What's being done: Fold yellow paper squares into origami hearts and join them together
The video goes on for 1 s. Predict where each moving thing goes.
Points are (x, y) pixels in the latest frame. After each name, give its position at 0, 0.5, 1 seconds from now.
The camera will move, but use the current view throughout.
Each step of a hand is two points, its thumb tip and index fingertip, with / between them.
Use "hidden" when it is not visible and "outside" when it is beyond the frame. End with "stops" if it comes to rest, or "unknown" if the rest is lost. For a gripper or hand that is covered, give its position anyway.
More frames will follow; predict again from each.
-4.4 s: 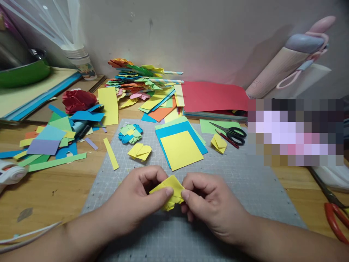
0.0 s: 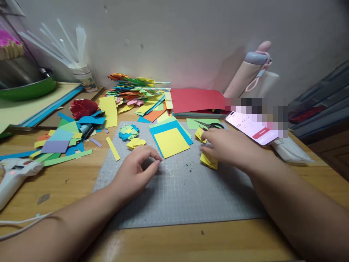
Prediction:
yellow paper square: (171, 142) (170, 142) (162, 152)
left hand: (157, 161)/(159, 163) (156, 157)/(157, 160) (162, 166)/(160, 158)
right hand: (203, 147)/(206, 146) (169, 156)/(169, 150) (177, 170)/(167, 165)

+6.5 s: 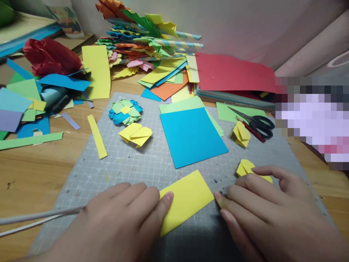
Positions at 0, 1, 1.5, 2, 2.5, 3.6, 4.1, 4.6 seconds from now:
yellow paper square: (181, 202) (184, 202) (179, 200) (180, 201) (186, 202) (184, 233) (185, 217) (183, 212)
left hand: (149, 214)/(169, 205) outside/(181, 246) unknown
right hand: (230, 206)/(226, 218) (218, 223)/(221, 239) (220, 220)/(224, 241) (209, 208)/(205, 208) (203, 207)/(188, 178) (224, 245)/outside (230, 242)/(189, 230) (225, 230)/(191, 226)

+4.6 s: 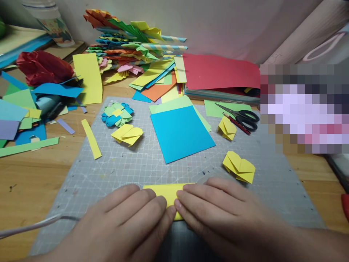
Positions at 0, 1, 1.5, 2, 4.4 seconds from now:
right hand: (204, 211)/(178, 212) (195, 216)/(172, 202) (194, 214)/(171, 202) (198, 213)/(177, 205) (211, 228)/(217, 250)

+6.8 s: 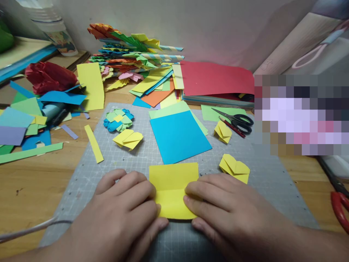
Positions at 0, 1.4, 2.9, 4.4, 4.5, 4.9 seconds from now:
left hand: (163, 212)/(158, 221) (160, 193)/(148, 203) (158, 194)/(184, 199) unknown
right hand: (196, 213)/(189, 213) (191, 189)/(198, 200) (194, 235)/(182, 212) (198, 208)/(200, 218) (191, 201)/(190, 206) (189, 200)/(175, 197)

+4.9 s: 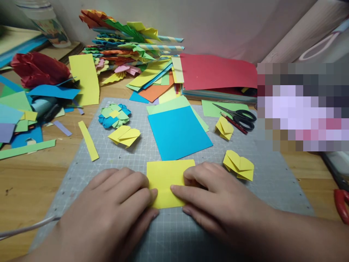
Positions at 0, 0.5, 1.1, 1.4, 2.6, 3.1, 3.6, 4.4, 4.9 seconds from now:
left hand: (153, 205)/(154, 201) (152, 206)/(152, 200) (152, 207)/(152, 199) (150, 206)/(150, 195) (153, 226)/(166, 221) unknown
right hand: (188, 199)/(174, 196) (185, 202)/(169, 200) (184, 205)/(169, 202) (183, 203)/(167, 198) (184, 206)/(168, 202) (185, 207)/(168, 202) (175, 236)/(162, 203) (205, 217)/(208, 231) (189, 215)/(191, 218)

